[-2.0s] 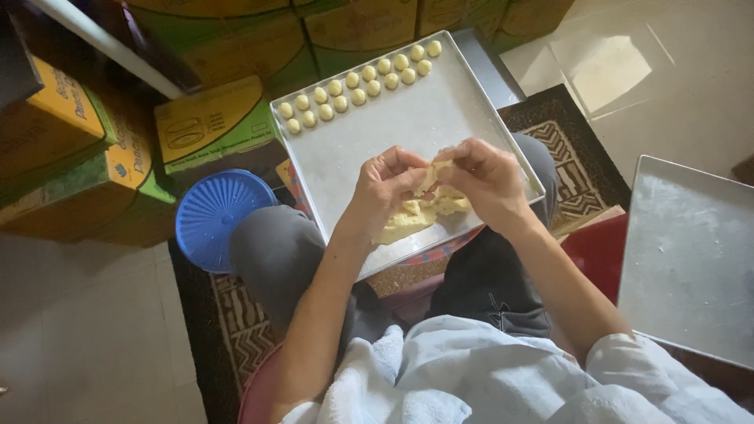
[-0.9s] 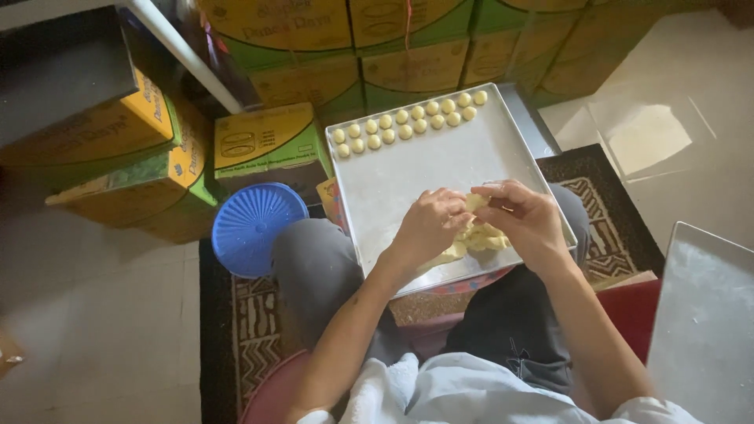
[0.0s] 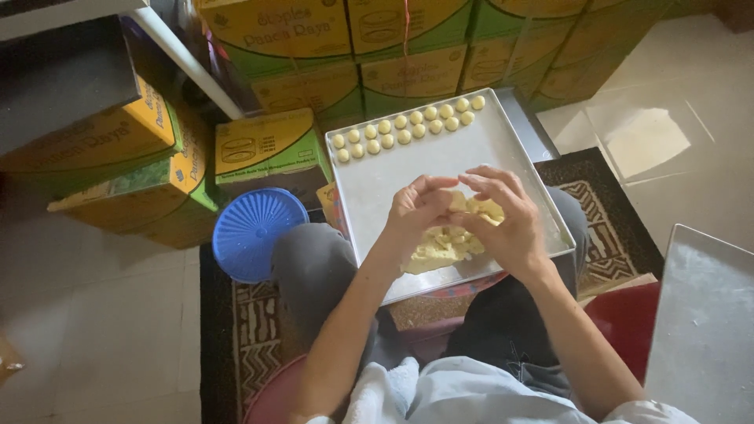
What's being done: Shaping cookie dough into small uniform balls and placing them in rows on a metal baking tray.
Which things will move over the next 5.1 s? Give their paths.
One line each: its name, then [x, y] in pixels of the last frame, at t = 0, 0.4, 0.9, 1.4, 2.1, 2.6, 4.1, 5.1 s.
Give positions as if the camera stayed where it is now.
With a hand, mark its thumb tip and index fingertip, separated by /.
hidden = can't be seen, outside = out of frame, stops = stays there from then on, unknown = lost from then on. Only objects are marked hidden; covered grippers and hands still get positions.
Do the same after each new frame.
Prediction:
left hand: [450, 195]/[457, 182] [450, 194]/[461, 186] [453, 196]/[464, 193] [460, 201]/[470, 196] [448, 186]/[473, 190] [451, 196]/[466, 190] [373, 166]/[426, 145] [374, 170]/[431, 151]
right hand: [452, 216]/[460, 183] [458, 208]/[465, 197] [452, 212]/[461, 201] [456, 208]/[462, 198] [447, 213]/[448, 193] [451, 208]/[452, 187] [399, 272]/[384, 228] [405, 254]/[395, 209]

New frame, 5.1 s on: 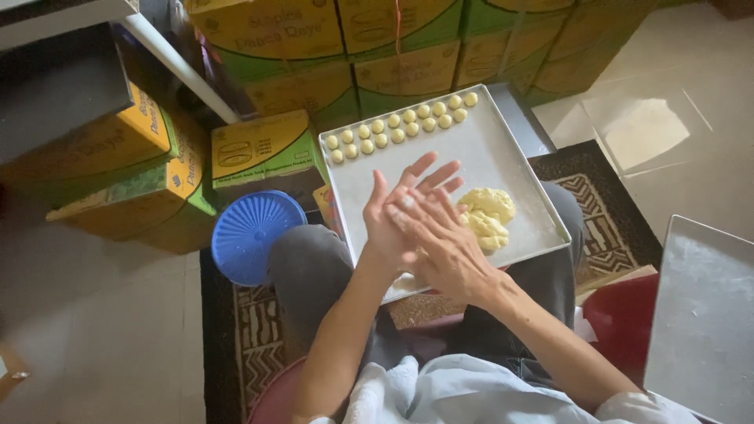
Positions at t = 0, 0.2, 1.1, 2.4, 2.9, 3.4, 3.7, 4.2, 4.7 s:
small yellow dough ball: hidden hidden [404, 216] [438, 190] [433, 188] [430, 188] [429, 187] [424, 192] hidden
left hand: [368, 170]/[424, 149] [361, 165]/[413, 143] [349, 167]/[402, 142] [426, 179]/[455, 188] [426, 171]/[449, 171] [421, 173]/[446, 184] [419, 169]/[442, 186] [391, 170]/[437, 166] [347, 165]/[401, 136]
right hand: [400, 254]/[389, 209] [405, 262]/[390, 231] [413, 242]/[403, 218] [423, 204]/[434, 181] [422, 206]/[433, 164] [422, 212]/[428, 164] [424, 203]/[420, 170] [416, 205]/[415, 175] [405, 252]/[392, 201]

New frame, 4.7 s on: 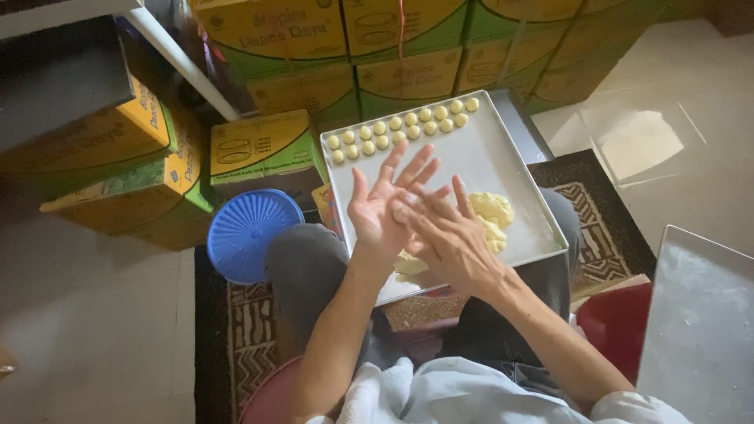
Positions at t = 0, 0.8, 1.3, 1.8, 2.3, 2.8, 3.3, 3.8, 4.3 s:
small yellow dough ball: hidden hidden [404, 219] [420, 206] [436, 193] [439, 192] [441, 193] [427, 197] hidden
left hand: [349, 166]/[403, 139] [355, 167]/[405, 145] [360, 172]/[415, 151] [366, 168]/[414, 150] [424, 181]/[453, 170] [425, 176]/[453, 185] [433, 173]/[460, 185] [397, 173]/[439, 166] [348, 167]/[400, 144]
right hand: [404, 254]/[393, 203] [401, 269]/[387, 234] [407, 251]/[399, 216] [416, 242]/[396, 214] [424, 207]/[433, 184] [422, 213]/[435, 176] [429, 207]/[437, 184] [413, 212]/[420, 189] [403, 263]/[394, 218]

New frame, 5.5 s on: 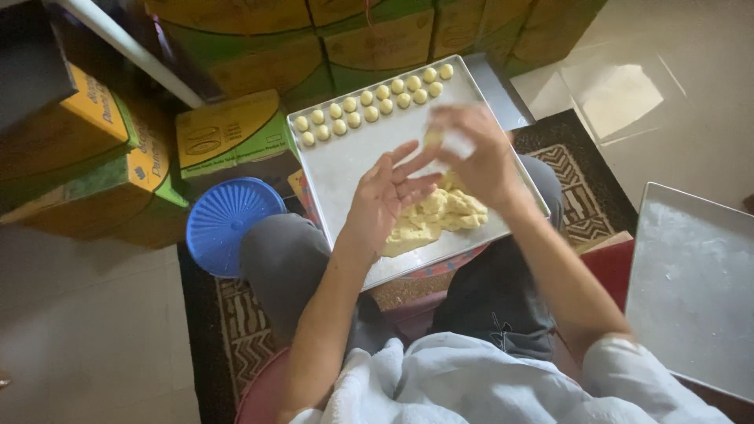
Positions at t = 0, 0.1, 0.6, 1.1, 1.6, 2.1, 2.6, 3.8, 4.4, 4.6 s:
small yellow dough ball: [432, 139] [467, 89] [459, 77] [456, 83] [451, 86] stops
left hand: [385, 155]/[415, 142] [388, 157]/[413, 145] [387, 158]/[407, 147] [386, 158]/[406, 147] [383, 158]/[405, 148] [418, 157]/[424, 139] [396, 159]/[407, 141] [430, 191]/[424, 182] [424, 181]/[428, 172] [428, 195]/[428, 166]
right hand: [419, 153]/[428, 122] [455, 99]/[463, 82] [467, 81]/[460, 75] [477, 85]/[457, 61] [473, 79]/[454, 59] [248, 231]/[229, 221] [215, 311]/[167, 328] [430, 209]/[427, 192] [425, 189]/[424, 187] [426, 185]/[426, 181]

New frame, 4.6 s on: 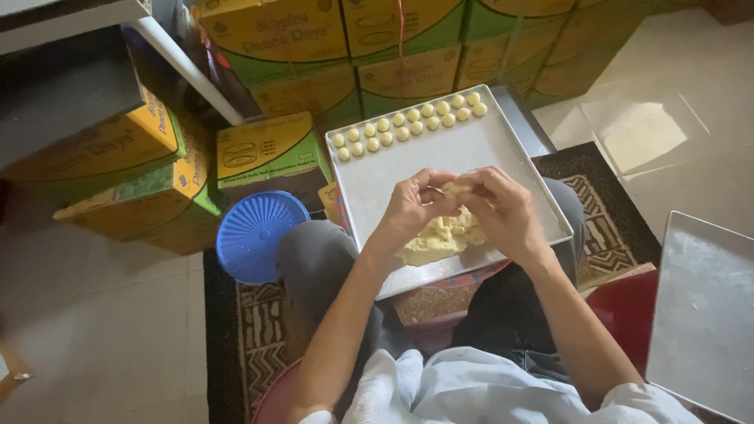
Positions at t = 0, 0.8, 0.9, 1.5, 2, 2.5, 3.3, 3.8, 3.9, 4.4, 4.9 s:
small yellow dough ball: [455, 190] [460, 184] [459, 186] [454, 188] [459, 191] [456, 195] [444, 187] [440, 185] [445, 188] [450, 186] [451, 190]
left hand: [460, 204]/[460, 178] [464, 200]/[461, 176] [463, 199]/[457, 166] [455, 187]/[458, 176] [456, 190]/[455, 187] [455, 191]/[450, 181] [450, 186]/[452, 176] [448, 181]/[449, 176] stops
right hand: [459, 194]/[459, 190] [462, 188]/[466, 172] [461, 189]/[466, 175] [457, 199]/[458, 179] [455, 195]/[456, 191] [454, 200]/[451, 199] [464, 208]/[463, 202] [463, 195]/[463, 181] [449, 201]/[449, 176] [451, 191]/[450, 174] [447, 198]/[443, 178]

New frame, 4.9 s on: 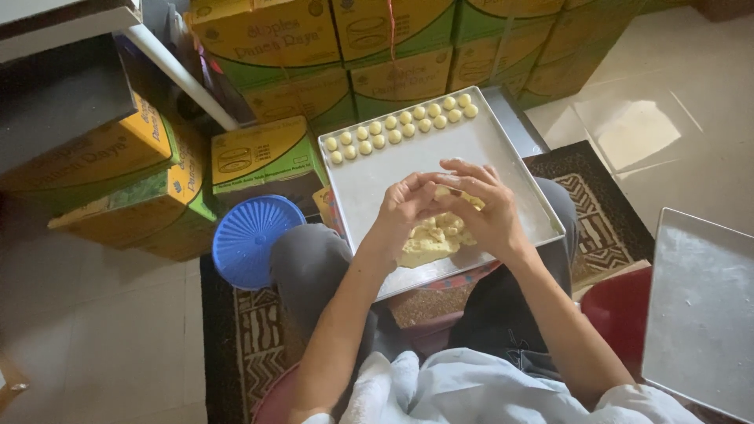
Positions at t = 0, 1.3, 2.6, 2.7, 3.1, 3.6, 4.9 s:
small yellow dough ball: [442, 192] [437, 189] hidden hidden [427, 197] [429, 187] [432, 187]
left hand: [435, 184]/[449, 177] [411, 169]/[455, 174] [359, 165]/[414, 144] [345, 164]/[396, 138] [386, 168]/[428, 155] [423, 175]/[435, 176] [431, 182]/[433, 173]
right hand: [438, 200]/[434, 180] [434, 197]/[433, 181] [399, 247]/[392, 198] [413, 244]/[399, 205] [422, 207]/[422, 184] [470, 193]/[469, 177] [478, 198]/[479, 191]

